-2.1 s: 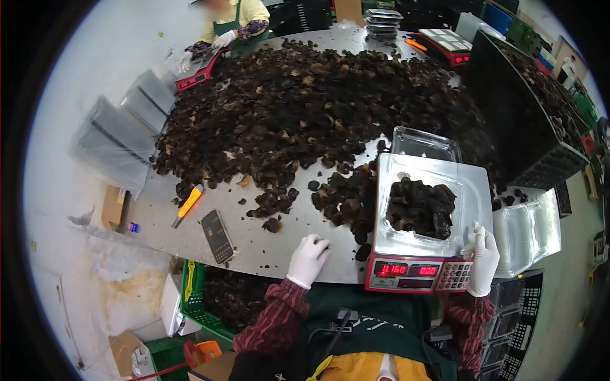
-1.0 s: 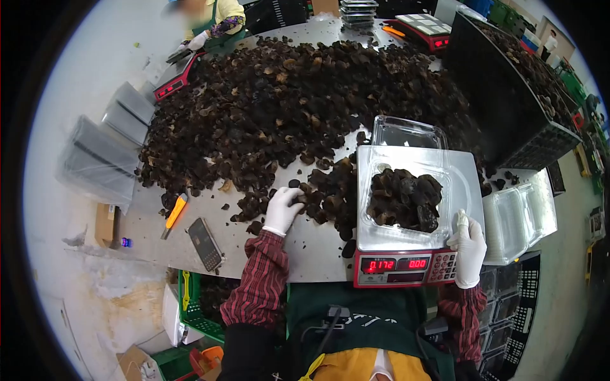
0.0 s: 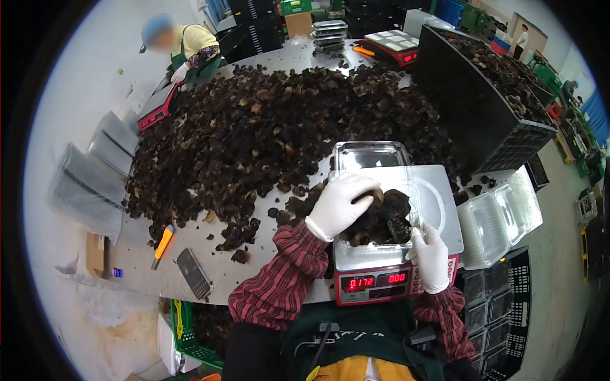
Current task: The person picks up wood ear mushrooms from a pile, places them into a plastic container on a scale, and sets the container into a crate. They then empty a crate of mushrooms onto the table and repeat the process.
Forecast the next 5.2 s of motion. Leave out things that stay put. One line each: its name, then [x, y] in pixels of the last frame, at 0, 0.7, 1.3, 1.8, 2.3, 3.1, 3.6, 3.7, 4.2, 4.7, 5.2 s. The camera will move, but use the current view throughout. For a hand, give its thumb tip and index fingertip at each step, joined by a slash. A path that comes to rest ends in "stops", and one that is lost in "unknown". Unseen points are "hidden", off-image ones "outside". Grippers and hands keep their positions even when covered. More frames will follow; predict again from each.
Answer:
clear plastic clamshell container: [374, 207] [380, 219] [429, 242] [497, 280] hidden hidden hidden hidden hidden hidden hidden
left hand: [369, 200]/[380, 190] [336, 233]/[334, 216] [371, 273]/[369, 246] [328, 254]/[335, 248] [313, 178]/[314, 162] [282, 148]/[280, 128] [289, 243]/[289, 222] [289, 251]/[289, 231] [264, 206]/[264, 200] [238, 232]/[238, 229] [231, 274]/[229, 262]
right hand: [414, 231]/[415, 223] [432, 229]/[413, 232] [471, 269]/[469, 256] [496, 297]/[501, 297] [500, 243]/[505, 235] [470, 233]/[475, 238] [471, 231]/[475, 235] [473, 232]/[476, 235] [478, 238]/[480, 239] [482, 237]/[489, 242] [502, 236]/[504, 238]

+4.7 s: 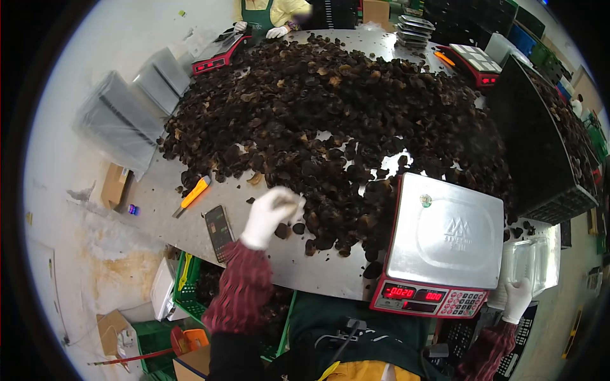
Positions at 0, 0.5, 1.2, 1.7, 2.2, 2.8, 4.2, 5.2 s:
clear plastic clamshell container: hidden [519, 275] [470, 235] [470, 235] [472, 238] [452, 228] [440, 226] [446, 221]
handful of wood ear mushrooms: hidden hidden hidden hidden hidden [342, 218] [453, 253] [453, 253]
left hand: [295, 208]/[295, 205] [270, 249]/[270, 236] [297, 141]/[301, 136] [224, 261]/[227, 251] [347, 240]/[344, 210] [350, 219]/[352, 208] [350, 244]/[352, 218] [445, 266]/[468, 244]
right hand: [512, 280]/[516, 287] [531, 286]/[531, 288] [473, 290]/[485, 280] [509, 270]/[509, 270] [500, 276]/[509, 272] [485, 256]/[485, 251] [463, 264]/[470, 265] [486, 253]/[490, 244]

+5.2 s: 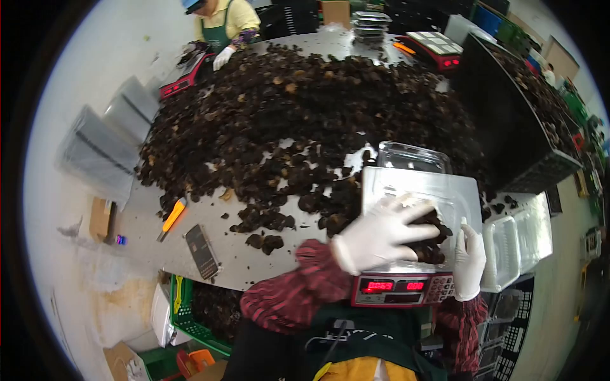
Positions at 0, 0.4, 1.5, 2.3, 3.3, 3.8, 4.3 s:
clear plastic clamshell container: [408, 198] [408, 198] [408, 198] [408, 198] [411, 234] [529, 285] hidden
handful of wood ear mushrooms: [427, 243] [427, 243] [427, 243] [427, 243] [416, 232] [533, 281] hidden
left hand: [413, 255]/[434, 229] [294, 196]/[296, 179] [328, 211]/[336, 191] [419, 224]/[441, 217] [366, 256]/[365, 234] [358, 239]/[359, 219] [324, 245]/[328, 237]
right hand: [461, 235]/[464, 225] [467, 237]/[471, 229] [462, 238]/[462, 230] [453, 243]/[456, 234] [445, 258]/[440, 239] [531, 319]/[533, 308] [490, 332]/[482, 331]

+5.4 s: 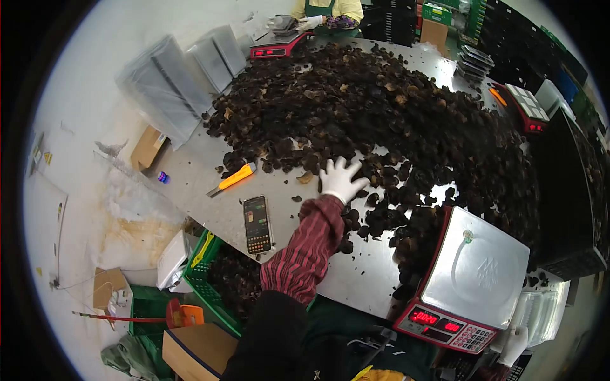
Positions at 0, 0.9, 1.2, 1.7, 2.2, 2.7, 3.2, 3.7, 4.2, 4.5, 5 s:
clear plastic clamshell container: hidden [495, 277] [497, 279] [495, 276] [484, 252] [479, 264] [479, 265] [480, 265] [480, 247] [477, 260] [477, 260]
handful of wood ear mushrooms: hidden hidden hidden [342, 207] [491, 287] [478, 281] stops
left hand: [367, 183]/[359, 163] [317, 196]/[323, 190] [363, 244]/[367, 218] [352, 208]/[351, 202] [481, 292]/[493, 284] [368, 201]/[370, 191] [348, 217]/[344, 198] [341, 232]/[336, 221] [480, 299]/[493, 278] [429, 231]/[435, 210] [350, 196]/[346, 193]
right hand: [514, 328]/[515, 332] [490, 331]/[501, 322] [516, 315]/[522, 312] [507, 312]/[510, 304] [499, 294]/[503, 284] [501, 295]/[503, 287] [502, 298]/[502, 291] [493, 301]/[497, 295] [495, 293]/[496, 286] [501, 291]/[499, 285] [505, 294]/[500, 292]

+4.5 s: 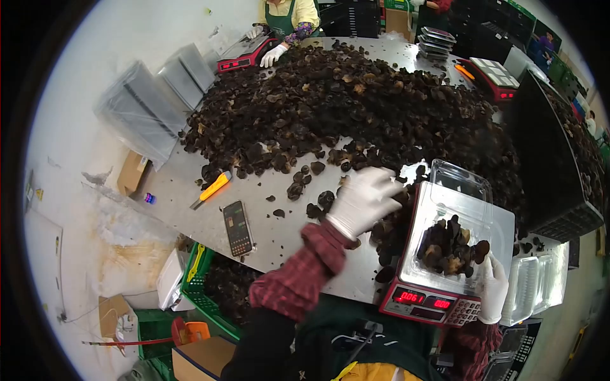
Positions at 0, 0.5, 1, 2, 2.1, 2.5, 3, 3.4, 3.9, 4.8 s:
left hand: [394, 208]/[397, 186] [319, 188]/[314, 186] [331, 194]/[325, 194] [357, 232]/[367, 218] [354, 226]/[360, 216] [451, 245]/[463, 234] [372, 224]/[374, 218] [359, 219]/[365, 211] [379, 204]/[381, 192] [432, 185]/[433, 168]
right hand: [487, 260]/[486, 255] [491, 262]/[487, 261] [487, 262]/[495, 251] [488, 267]/[492, 258] [488, 268]/[493, 258] [489, 265]/[493, 255] [494, 272]/[496, 261] [491, 270]/[494, 262] [487, 271]/[491, 263] [481, 268]/[475, 262]

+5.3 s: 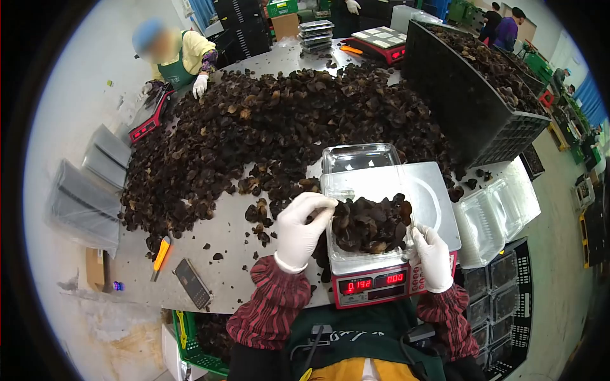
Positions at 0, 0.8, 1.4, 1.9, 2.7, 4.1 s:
clear plastic clamshell container: [368, 210] [367, 212] [368, 210] [370, 226] [493, 230] hidden
handful of wood ear mushrooms: [372, 225] [371, 225] [370, 225] [371, 225] [492, 229] hidden
left hand: [327, 211]/[330, 204] [307, 285]/[307, 278] [330, 176]/[326, 159] [336, 253]/[330, 234] [323, 241]/[316, 219] [390, 170]/[397, 166]
right hand: [415, 231]/[409, 227] [436, 226]/[434, 219] [414, 230]/[411, 226] [422, 233]/[409, 236] [518, 272]/[518, 260] [460, 241]/[470, 243]

